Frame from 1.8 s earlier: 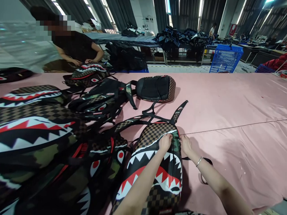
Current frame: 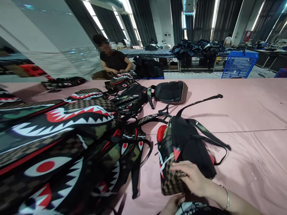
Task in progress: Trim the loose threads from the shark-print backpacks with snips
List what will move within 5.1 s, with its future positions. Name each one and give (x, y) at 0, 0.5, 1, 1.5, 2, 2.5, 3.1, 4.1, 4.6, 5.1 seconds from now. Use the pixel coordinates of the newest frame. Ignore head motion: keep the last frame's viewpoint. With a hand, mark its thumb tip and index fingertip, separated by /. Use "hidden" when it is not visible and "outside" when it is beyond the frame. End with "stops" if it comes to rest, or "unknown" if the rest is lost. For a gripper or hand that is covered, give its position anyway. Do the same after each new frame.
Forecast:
shark-print backpack: (185, 154) (179, 157) (181, 154) (181, 154) (181, 153) stops
thread snips with red ribbon: hidden (201, 179) (204, 173) (192, 176) (191, 169) (189, 169) (192, 160) (191, 166) (189, 166) (188, 167)
right hand: (182, 175)/(172, 171) (204, 177)/(200, 175) (201, 172)/(201, 174) (188, 178)/(188, 178) (193, 169)/(192, 167) (191, 170)/(189, 168) (192, 162)/(191, 161) (194, 167)/(192, 165) (191, 168)/(189, 168) (192, 169)/(189, 169)

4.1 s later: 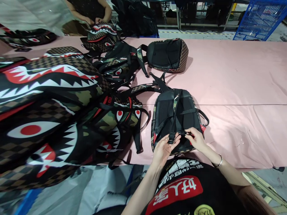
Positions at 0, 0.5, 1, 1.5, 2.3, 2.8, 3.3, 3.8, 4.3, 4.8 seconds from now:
shark-print backpack: (175, 121) (176, 122) (177, 122) (176, 125) (197, 121) (196, 121) (193, 119) (190, 117) (191, 117) (193, 116)
thread snips with red ribbon: (185, 134) (182, 134) (182, 134) (201, 131) (215, 125) (213, 138) (213, 143) (217, 147) (221, 149) (207, 142)
left hand: (170, 139)/(171, 137) (172, 139)/(174, 136) (175, 140)/(176, 136) (153, 135)/(153, 132) (192, 155)/(192, 151) (168, 115)/(169, 117) (163, 94)/(164, 95) (165, 89)/(164, 88) (180, 117)/(184, 111) (189, 135)/(190, 131)
right hand: (187, 135)/(185, 133) (185, 135)/(183, 136) (185, 136)/(183, 136) (201, 131)/(200, 131) (216, 126)/(215, 124) (215, 138)/(213, 136) (212, 145)/(219, 143) (212, 145)/(219, 144) (222, 147)/(218, 144) (202, 142)/(203, 143)

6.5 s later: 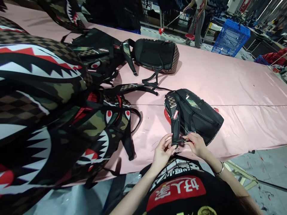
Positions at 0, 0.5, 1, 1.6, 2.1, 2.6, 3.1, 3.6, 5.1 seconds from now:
shark-print backpack: (194, 117) (194, 116) (194, 116) (194, 115) (195, 115) (195, 115) (193, 119) hidden (188, 120)
thread snips with red ribbon: (185, 140) (183, 139) (181, 135) (186, 131) (180, 135) (179, 136) (184, 129) hidden (183, 134)
left hand: (177, 146)/(172, 135) (176, 144)/(172, 133) (173, 141)/(174, 138) (169, 140)/(170, 134) (172, 140)/(172, 135) (174, 141)/(173, 135) (178, 161)/(180, 153) (173, 140)/(174, 144) (170, 137)/(167, 131)
right hand: (186, 141)/(183, 140) (183, 140)/(181, 140) (176, 132)/(174, 134) (185, 133)/(183, 130) (183, 135)/(181, 135) (181, 136)/(178, 135) (183, 125)/(180, 126) unknown

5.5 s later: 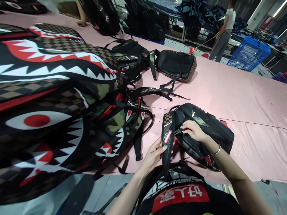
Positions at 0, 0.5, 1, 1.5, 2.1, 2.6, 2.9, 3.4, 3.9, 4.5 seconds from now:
thread snips with red ribbon: (180, 131) (174, 129) (172, 131) (172, 136) (184, 138) (187, 140) (190, 141) (191, 142) (194, 139) (190, 134)
left hand: (167, 147)/(168, 137) (166, 147)/(168, 136) (167, 147)/(169, 135) (169, 149)/(171, 134) (174, 148)/(174, 134) (182, 146)/(180, 134) (186, 146)/(183, 134) (189, 147)/(186, 135) (187, 146)/(185, 136) (180, 145)/(177, 135)
right hand: (184, 131)/(182, 130) (176, 130)/(175, 129) (174, 132)/(173, 132) (173, 136)/(172, 137) (186, 138)/(183, 136) (191, 141)/(188, 139) (194, 142)/(191, 140) (195, 143)/(191, 140) (194, 140)/(193, 138) (190, 135)/(189, 135)

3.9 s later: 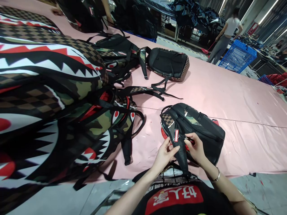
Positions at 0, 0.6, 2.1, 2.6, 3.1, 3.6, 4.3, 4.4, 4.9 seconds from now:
thread snips with red ribbon: (187, 139) (183, 134) (178, 129) (177, 125) (177, 125) (176, 125) (173, 132) (172, 133) (170, 134)
left hand: (180, 147)/(177, 137) (172, 147)/(170, 136) (170, 149)/(169, 137) (168, 150)/(168, 137) (168, 150)/(168, 137) (168, 150)/(169, 136) (169, 150)/(170, 136) (169, 150)/(171, 136) (169, 148)/(168, 134)
right hand: (187, 140)/(186, 138) (183, 135)/(182, 135) (179, 131)/(177, 130) (179, 128)/(176, 128) (178, 127)/(175, 128) (177, 128)/(175, 128) (175, 134)/(172, 134) (174, 135)/(172, 135) (170, 136)/(170, 136)

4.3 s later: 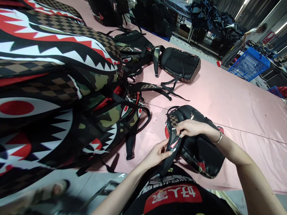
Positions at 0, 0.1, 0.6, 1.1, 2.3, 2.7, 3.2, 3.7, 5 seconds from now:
shark-print backpack: (196, 140) (196, 141) (198, 141) (198, 137) (199, 140) (198, 141) (204, 152) (210, 152) (215, 143)
thread snips with red ribbon: (179, 135) (178, 136) (177, 137) (186, 142) (186, 150) (195, 160) (225, 165) (230, 170) (230, 149)
left hand: (173, 153)/(176, 139) (174, 153)/(176, 139) (174, 151)/(174, 137) (174, 143)/(172, 140) (159, 136)/(159, 138) (158, 138)/(157, 144) (167, 132)/(169, 131) (178, 130)/(177, 130) (229, 131)/(239, 126)
right hand: (181, 137)/(178, 137) (180, 138)/(178, 138) (177, 139)/(176, 139) (182, 144)/(182, 141) (181, 149)/(180, 150) (192, 157)/(195, 161) (225, 167)/(226, 172) (230, 169)/(229, 166) (228, 147)/(225, 142)

